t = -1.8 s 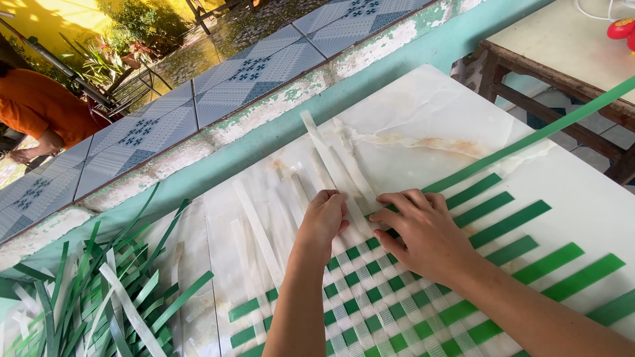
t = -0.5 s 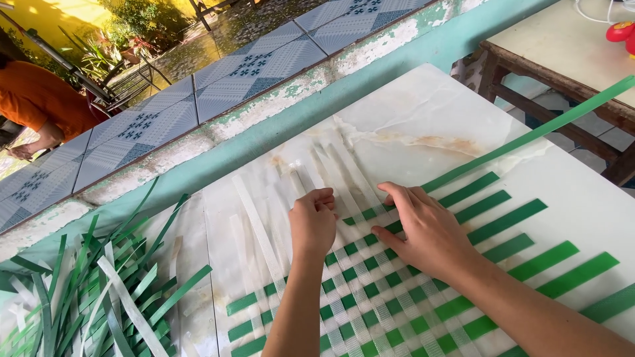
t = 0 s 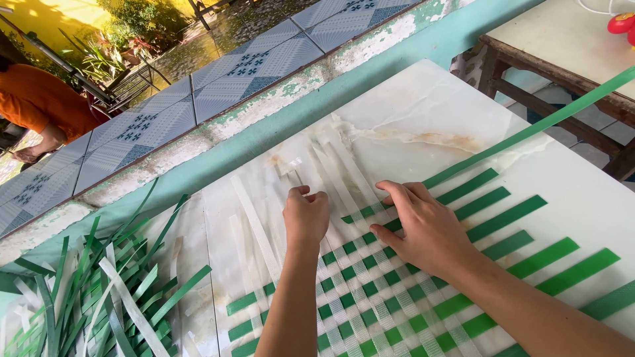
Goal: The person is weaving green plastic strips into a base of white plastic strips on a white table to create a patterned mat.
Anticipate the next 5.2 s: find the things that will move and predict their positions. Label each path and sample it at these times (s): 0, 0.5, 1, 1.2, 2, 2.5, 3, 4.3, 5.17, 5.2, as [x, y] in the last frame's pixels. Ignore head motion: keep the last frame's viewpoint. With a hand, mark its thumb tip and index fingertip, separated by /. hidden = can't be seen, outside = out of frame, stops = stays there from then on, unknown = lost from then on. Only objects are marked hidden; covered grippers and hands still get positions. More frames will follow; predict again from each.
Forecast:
long green plastic strip: [496, 149] [495, 149] [494, 160] [493, 160] [465, 162] [461, 163] [465, 162] [464, 165] [453, 172] [452, 172]
translucent white plastic strip: [303, 188] [314, 184] [311, 180] [314, 183] [321, 197] hidden hidden hidden hidden hidden
left hand: [318, 197]/[304, 191] [325, 202]/[323, 202] [314, 215]/[321, 210] [311, 214]/[321, 211] [302, 208]/[305, 201] [327, 201]/[303, 198] [309, 196]/[299, 208] [297, 217]/[310, 222] stops

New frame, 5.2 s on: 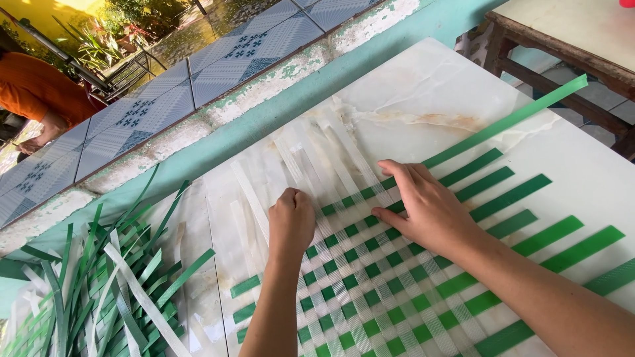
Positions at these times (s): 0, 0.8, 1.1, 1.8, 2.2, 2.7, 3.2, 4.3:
long green plastic strip: [456, 150] [444, 149] [443, 150] [445, 145] [444, 145] [445, 146] [434, 150] [421, 158]
translucent white plastic strip: [258, 213] [258, 213] [258, 213] [265, 196] [280, 186] [275, 183] [265, 192] [275, 197]
left hand: [296, 200]/[309, 202] [290, 203]/[285, 187] [299, 205]/[278, 185] [297, 209]/[279, 192] [293, 195]/[283, 201] [288, 187]/[286, 205] [278, 200]/[281, 207] [252, 211]/[253, 194]

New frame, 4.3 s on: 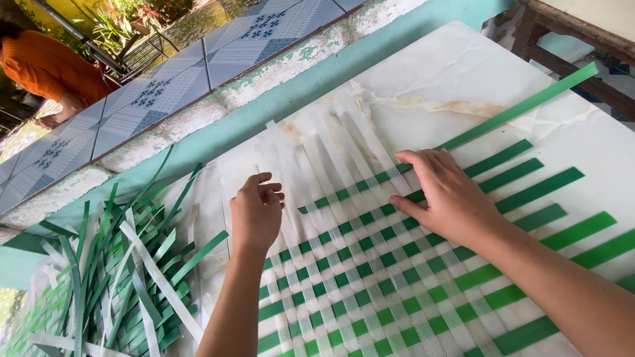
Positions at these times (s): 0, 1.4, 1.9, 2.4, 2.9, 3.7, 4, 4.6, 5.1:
long green plastic strip: [446, 146] [431, 147] [436, 148] [433, 149] [423, 150] [417, 156] stops
translucent white plastic strip: hidden hidden hidden hidden [265, 209] [264, 198] stops
left hand: [268, 195]/[269, 177] [265, 160]/[270, 176] [267, 188]/[283, 196] [265, 192]/[280, 202] [244, 185]/[251, 174] [263, 184]/[262, 194] [252, 191]/[258, 199] [279, 216]/[268, 216] [252, 218]/[271, 213]

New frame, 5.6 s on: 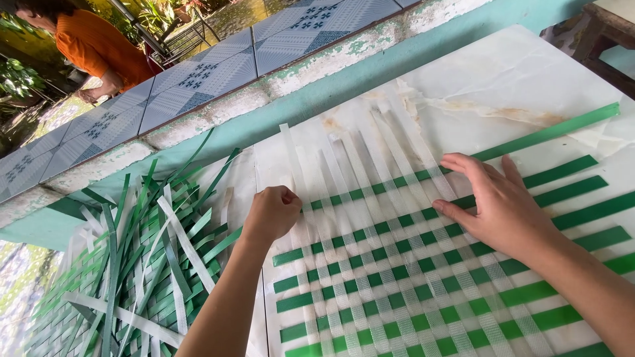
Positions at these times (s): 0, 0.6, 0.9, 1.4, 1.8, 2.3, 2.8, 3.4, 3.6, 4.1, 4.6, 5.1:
long green plastic strip: [461, 164] [453, 163] [453, 164] [444, 167] [436, 171] [424, 176] [418, 177] [425, 184] [424, 183] [415, 186] [416, 185] [418, 190]
left hand: [290, 202]/[296, 210] [288, 187]/[270, 182] [270, 187]/[281, 196] [293, 205]/[284, 206] [269, 195]/[262, 183] [295, 236]/[278, 202] [335, 248]/[281, 219] [332, 244]/[286, 227] [335, 242]/[295, 227] [344, 237]/[318, 218] [348, 237]/[319, 216] [347, 237]/[322, 224]
right hand: [438, 209]/[448, 158] [438, 208]/[449, 157] [437, 208]/[449, 157] [438, 208]/[449, 156] [437, 210]/[446, 155] [438, 209]/[442, 158] [435, 209]/[441, 161] [428, 222]/[441, 169] [429, 221]/[439, 166] stops

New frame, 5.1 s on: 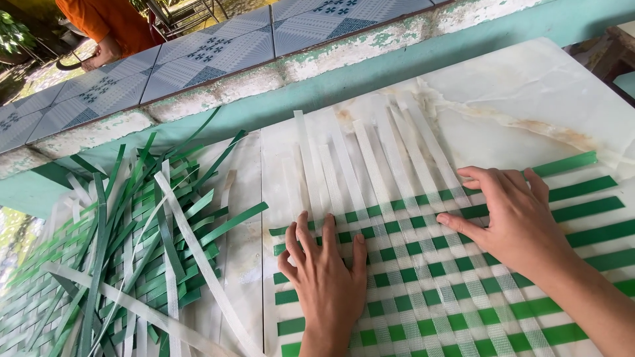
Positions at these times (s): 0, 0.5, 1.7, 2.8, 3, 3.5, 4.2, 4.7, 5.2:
long green plastic strip: [437, 196] [437, 200] [432, 201] [437, 202] [436, 199] [435, 198] [422, 205] stops
left hand: [357, 237]/[331, 221] [357, 240]/[329, 220] [363, 242]/[328, 223] [364, 243]/[332, 226] [364, 244]/[327, 216] [370, 244]/[333, 212] [366, 246]/[329, 212] [369, 245]/[331, 215] [373, 245]/[345, 205]
right hand: [444, 225]/[462, 175] [444, 227]/[462, 176] [442, 230]/[463, 179] [443, 231]/[464, 187] [442, 231]/[460, 192] [442, 231]/[457, 185] [398, 257]/[393, 199] [369, 248]/[374, 201] [368, 254]/[372, 202]

